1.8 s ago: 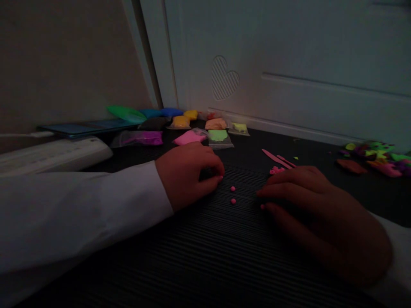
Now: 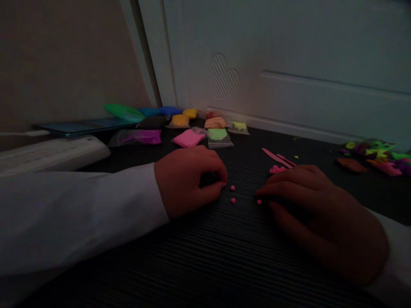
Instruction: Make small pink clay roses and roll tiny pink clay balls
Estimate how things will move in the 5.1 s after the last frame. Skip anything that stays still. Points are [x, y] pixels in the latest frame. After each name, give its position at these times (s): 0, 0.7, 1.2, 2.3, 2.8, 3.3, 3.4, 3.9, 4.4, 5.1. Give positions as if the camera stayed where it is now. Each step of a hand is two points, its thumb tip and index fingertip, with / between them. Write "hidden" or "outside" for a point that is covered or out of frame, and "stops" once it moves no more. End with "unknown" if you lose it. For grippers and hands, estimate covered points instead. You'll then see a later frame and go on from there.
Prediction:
small piece of pink clay: [233, 200] [233, 200] [233, 200] hidden [237, 208] [243, 225] [244, 225] [250, 222] stops
left hand: [223, 185]/[225, 185] [223, 184]/[226, 183] [219, 178]/[222, 181] [235, 209]/[248, 215] [220, 176]/[232, 179] [222, 177]/[232, 181] [223, 178]/[233, 182] [223, 181]/[233, 185] [220, 186]/[236, 191] [225, 189]/[236, 190]
right hand: [276, 205]/[258, 198] [275, 205]/[259, 199] [279, 204]/[259, 198] [283, 219]/[257, 213] [269, 225]/[236, 208] [273, 236]/[245, 230] [269, 239]/[240, 226] [274, 226]/[253, 215] [267, 219]/[256, 221] [277, 218]/[265, 228]

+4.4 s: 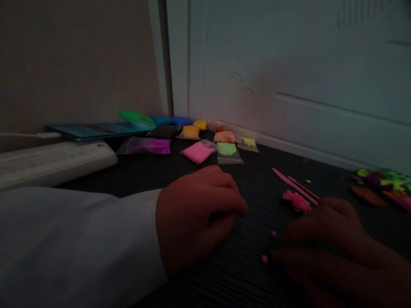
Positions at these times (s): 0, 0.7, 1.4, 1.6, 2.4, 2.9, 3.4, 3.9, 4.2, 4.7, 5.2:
small piece of pink clay: [264, 259] [264, 259] [264, 259] [263, 265] hidden hidden [259, 272] [257, 277] [254, 278] stops
left hand: [232, 212]/[250, 219] [238, 215]/[250, 219] [238, 213]/[247, 215] [240, 214]/[247, 216] [238, 216]/[247, 218] stops
right hand: [286, 260]/[274, 262] [299, 261]/[285, 274] [283, 263]/[268, 255] [283, 282]/[267, 267] [278, 295]/[267, 278] [294, 297]/[260, 273] unknown

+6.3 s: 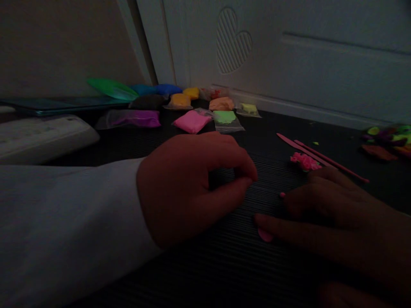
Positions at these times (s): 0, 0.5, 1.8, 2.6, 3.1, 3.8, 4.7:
right hand: [316, 287]/[260, 223] [308, 280]/[261, 230] [314, 302]/[266, 235] [324, 289]/[270, 229] unknown

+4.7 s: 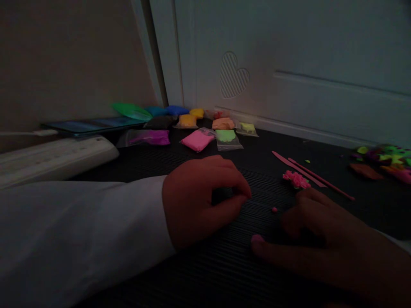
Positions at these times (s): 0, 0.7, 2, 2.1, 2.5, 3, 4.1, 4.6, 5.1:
right hand: [297, 287]/[261, 246] outside/[259, 246] outside/[260, 247] [288, 277]/[255, 245] [312, 241]/[279, 209] [302, 238]/[276, 207] [302, 242]/[273, 214] [302, 237]/[273, 214] [296, 235]/[269, 216]

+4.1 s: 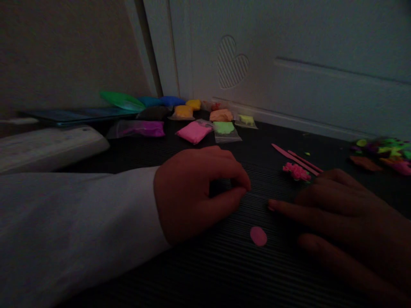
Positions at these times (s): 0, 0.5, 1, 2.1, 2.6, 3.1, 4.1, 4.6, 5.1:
small piece of pink clay: [272, 207] [271, 205] [271, 206] [280, 209] [283, 209] [286, 210] [285, 210] [287, 210] [290, 212]
right hand: [302, 233]/[272, 206] [302, 229]/[273, 206] [296, 227]/[269, 208] [303, 220]/[279, 209] [304, 220]/[282, 211] [302, 217]/[289, 212] [311, 219]/[288, 205] [314, 224]/[294, 216] [305, 225]/[293, 217]

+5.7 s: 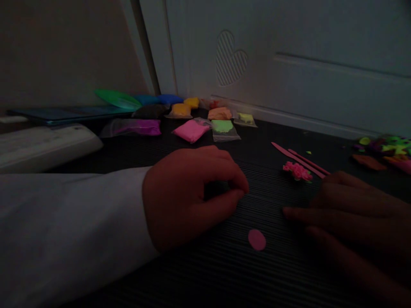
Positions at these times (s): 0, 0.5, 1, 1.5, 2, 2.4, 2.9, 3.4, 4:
right hand: [314, 235]/[290, 222] [318, 248]/[289, 230] [312, 234]/[282, 210] [324, 240]/[290, 220] [321, 237]/[288, 218] [322, 239]/[292, 225] [319, 246]/[285, 217] [320, 243]/[286, 218] [319, 237]/[287, 213]

